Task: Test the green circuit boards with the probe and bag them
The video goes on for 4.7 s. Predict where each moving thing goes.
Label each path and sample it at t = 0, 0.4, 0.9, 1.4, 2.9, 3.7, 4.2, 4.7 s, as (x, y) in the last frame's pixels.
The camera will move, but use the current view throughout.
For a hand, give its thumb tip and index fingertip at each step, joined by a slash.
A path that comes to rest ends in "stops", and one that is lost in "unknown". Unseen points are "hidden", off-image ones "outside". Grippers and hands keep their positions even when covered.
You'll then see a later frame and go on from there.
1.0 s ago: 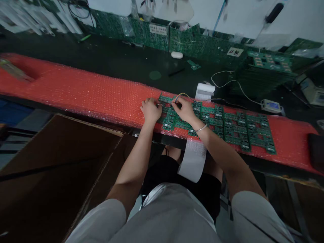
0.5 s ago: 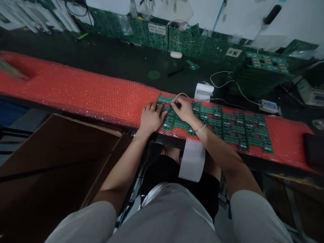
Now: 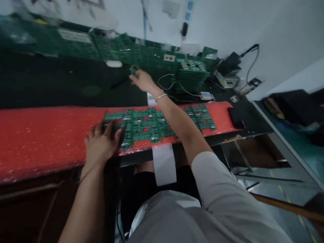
probe with thin white cable: (123, 103) (120, 93) stops
black smartphone: (236, 117) (236, 117) (238, 112) (253, 111) (241, 118) stops
red bubble wrap sheet: (81, 135) (81, 135) (219, 109) (228, 100) (243, 105) (215, 111) stops
green circuit board: (204, 117) (204, 117) (204, 117) (204, 117) (222, 110) stops
green circuit board: (190, 116) (190, 116) (190, 116) (190, 116) (190, 116) (190, 116) (190, 116) (199, 115)
left hand: (119, 130)/(112, 121) (184, 134)/(180, 124) (228, 118)/(226, 117) (222, 109)/(221, 110) (222, 120)/(220, 110) (216, 112)/(213, 114) (215, 115)/(212, 110) unknown
right hand: (128, 74)/(135, 80) (208, 100)/(209, 100) (234, 116)/(239, 114) (249, 116)/(257, 112) (245, 111)/(244, 111) (221, 122)/(216, 118) (224, 112)/(223, 106) (223, 119)/(221, 107)

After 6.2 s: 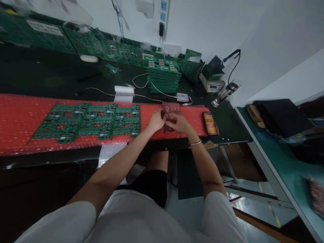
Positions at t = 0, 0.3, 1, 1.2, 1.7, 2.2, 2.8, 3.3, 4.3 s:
red bubble wrap sheet: (172, 116) (173, 118) (173, 117) (173, 117) (171, 116) (149, 114) (149, 119) (147, 116) (112, 122)
green circuit board: (127, 120) (127, 120) (127, 122) (128, 122) (150, 120) (145, 123) (147, 120) hidden hidden
green circuit board: (99, 122) (99, 122) (99, 122) (99, 122) (99, 122) (99, 122) (99, 122) (117, 123) (108, 124)
left hand: (164, 115)/(165, 111) (165, 119)/(167, 112) (128, 125)/(132, 119) (128, 125)/(131, 119) (150, 122)/(153, 118) unknown
right hand: (168, 121)/(168, 116) (175, 121)/(178, 111) (174, 122)/(175, 110) (173, 123)/(174, 109) (173, 122)/(171, 108) (138, 123)/(139, 104) (149, 121)/(151, 109) (146, 120)/(145, 107) unknown

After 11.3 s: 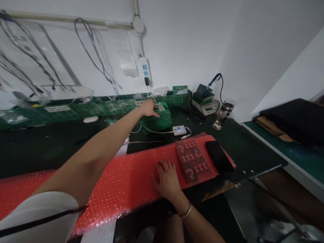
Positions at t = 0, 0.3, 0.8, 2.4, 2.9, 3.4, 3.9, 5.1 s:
green circuit board: hidden (158, 105) (131, 131) (164, 174) stops
green circuit board: hidden hidden hidden (84, 195) (90, 196) (96, 197) (97, 196) (101, 192)
green circuit board: hidden hidden hidden (74, 202) (76, 200) (77, 199) (78, 198) (88, 196)
left hand: (158, 116)/(156, 109) (158, 114)/(155, 108) (120, 117)/(127, 122) (74, 176)/(82, 179) unknown
right hand: (154, 174)/(155, 166) (154, 174)/(156, 166) (157, 162)/(154, 165) (101, 207)/(108, 187) (104, 207)/(111, 187) (106, 197)/(111, 187) (95, 215)/(106, 187) (157, 119)/(156, 112)

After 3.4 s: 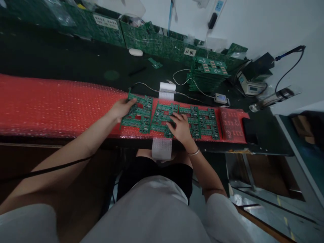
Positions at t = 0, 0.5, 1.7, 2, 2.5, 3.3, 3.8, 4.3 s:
green circuit board: (211, 67) (211, 67) (209, 65) (216, 50) (133, 86) (121, 108) (120, 111) (118, 112)
right hand: (167, 122)/(168, 117) (158, 129)/(163, 116) (214, 76)/(213, 68) (231, 56)/(229, 55) (143, 103)/(148, 104) (161, 128)/(161, 123) stops

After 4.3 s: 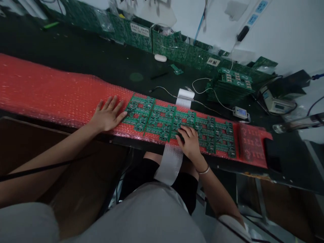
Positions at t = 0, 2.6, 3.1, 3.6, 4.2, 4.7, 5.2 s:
probe with thin white cable: (154, 88) hidden (238, 119) (237, 119) (228, 116) (220, 118) (218, 118)
left hand: (126, 112)/(122, 102) (174, 160)/(180, 157) (175, 158)/(178, 156) (173, 159)/(174, 158) (208, 142)/(208, 142) (222, 129)/(223, 132) (221, 129)/(222, 131)

